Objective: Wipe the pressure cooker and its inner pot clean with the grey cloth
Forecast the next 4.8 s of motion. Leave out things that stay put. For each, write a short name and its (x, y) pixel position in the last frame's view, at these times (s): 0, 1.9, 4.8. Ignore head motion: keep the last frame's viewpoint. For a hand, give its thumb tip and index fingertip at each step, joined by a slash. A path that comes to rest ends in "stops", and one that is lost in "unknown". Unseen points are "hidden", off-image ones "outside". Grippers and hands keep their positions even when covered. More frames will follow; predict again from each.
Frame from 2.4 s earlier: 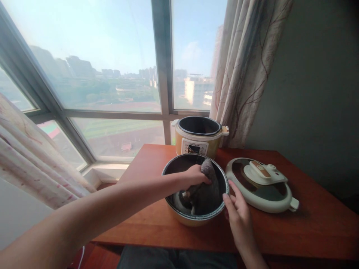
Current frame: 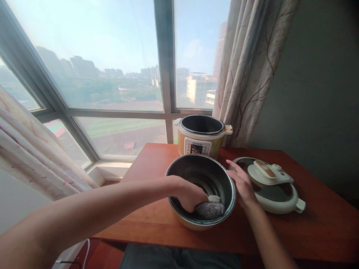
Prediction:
right hand: (226, 169)/(226, 161) (231, 185)/(231, 174) (232, 187)/(234, 174)

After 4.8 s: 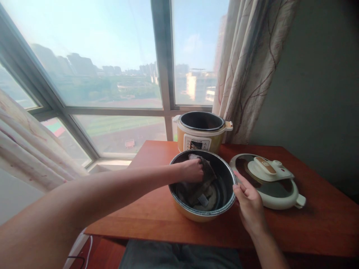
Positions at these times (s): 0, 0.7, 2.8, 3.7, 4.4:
grey cloth: (202, 181) (208, 201) (272, 167) hidden (193, 164)
gold inner pot with black lining: (203, 186) (202, 192) (198, 190) (185, 173) (179, 171)
left hand: (197, 177)/(193, 180) (198, 197)/(201, 196) (215, 217)/(210, 210) (171, 188)/(174, 198) (188, 194)/(191, 201)
right hand: (232, 184)/(234, 171) (232, 181)/(232, 173) (291, 164)/(282, 154) unknown

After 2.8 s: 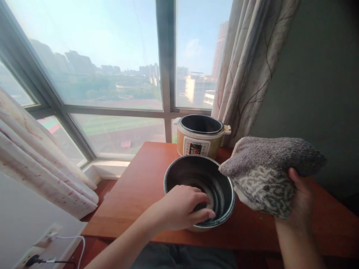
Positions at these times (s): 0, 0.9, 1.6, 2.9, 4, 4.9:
grey cloth: (269, 170) hidden (194, 167) (190, 150) (199, 182) (194, 161)
gold inner pot with black lining: (199, 192) (186, 176) (180, 173) (183, 180) (180, 176) (182, 185)
left hand: (215, 218)/(210, 212) (173, 190)/(175, 200) (188, 196)/(191, 203) (188, 207)/(187, 218) (193, 199)/(194, 206) (186, 222)/(196, 225)

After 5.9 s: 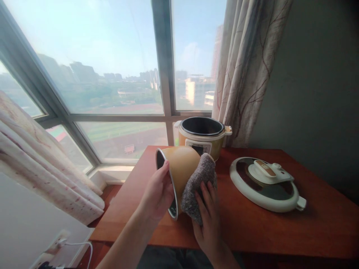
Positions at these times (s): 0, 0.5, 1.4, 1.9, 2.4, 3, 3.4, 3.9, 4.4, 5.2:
grey cloth: (199, 187) (198, 181) (190, 170) (199, 185) (194, 168) (188, 156) (188, 159) (194, 169) (197, 190) (188, 163)
gold inner pot with black lining: (179, 179) (178, 182) (182, 176) (182, 177) (180, 181) (185, 187) (186, 185) (187, 180) (183, 175) (181, 188)
left hand: (174, 163)/(181, 158) (182, 223)/(192, 216) (177, 196)/(186, 198) (177, 172)/(189, 172) (180, 196)/(192, 198) (187, 232)/(196, 222) (181, 226)/(187, 216) (177, 200)/(184, 209) (177, 189)/(186, 199) (187, 233)/(194, 218)
right hand: (196, 212)/(194, 193) (198, 182)/(197, 162) (188, 193)/(176, 176) (195, 214)/(186, 200) (195, 178)/(181, 163) (177, 152)/(174, 151) (181, 153)/(177, 151) (188, 194)/(181, 171) (190, 218)/(189, 197) (181, 154)/(175, 151)

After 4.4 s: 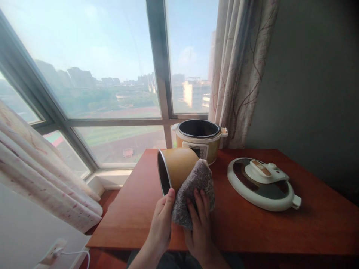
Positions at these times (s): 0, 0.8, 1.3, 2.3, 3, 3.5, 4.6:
grey cloth: (195, 191) (185, 165) (184, 162) (190, 184) (188, 172) (187, 164) (195, 179)
gold inner pot with black lining: (179, 177) (179, 190) (178, 190) (176, 178) (179, 190) (177, 189) (175, 182)
left hand: (174, 191)/(183, 201) (185, 235)/(192, 220) (186, 229)/(194, 220) (169, 187)/(177, 201) (179, 222)/(186, 228) (183, 232)/(190, 213) (178, 197)/(180, 214)
right hand: (188, 220)/(186, 199) (178, 157)/(172, 154) (180, 164)/(174, 152) (186, 217)/(179, 198) (177, 165)/(173, 154) (182, 166)/(177, 152) (192, 194)/(186, 176)

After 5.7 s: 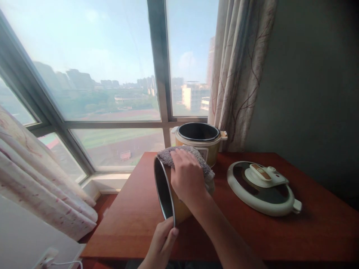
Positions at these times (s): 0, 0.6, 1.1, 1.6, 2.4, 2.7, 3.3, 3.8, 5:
grey cloth: (186, 163) (186, 189) (186, 185) (181, 170) (185, 161) (185, 163) (194, 190) (200, 204) (197, 166)
gold inner pot with black lining: (178, 188) (176, 178) (176, 182) (177, 194) (178, 185) (176, 183) (177, 178) (179, 182) (174, 198)
left hand: (179, 227)/(185, 226) (168, 183)/(174, 191) (164, 195)/(167, 205) (166, 219)/(173, 221) (183, 219)/(188, 215) (182, 211)/(186, 218) (177, 187)/(184, 191) (162, 178)/(169, 172) (144, 207)/(150, 202)
right hand: (174, 164)/(170, 153) (179, 221)/(173, 203) (181, 208)/(171, 195) (170, 160)/(162, 154) (180, 157)/(175, 149) (184, 171)/(180, 155) (187, 218)/(190, 198) (191, 232)/(198, 212) (194, 161)/(189, 151)

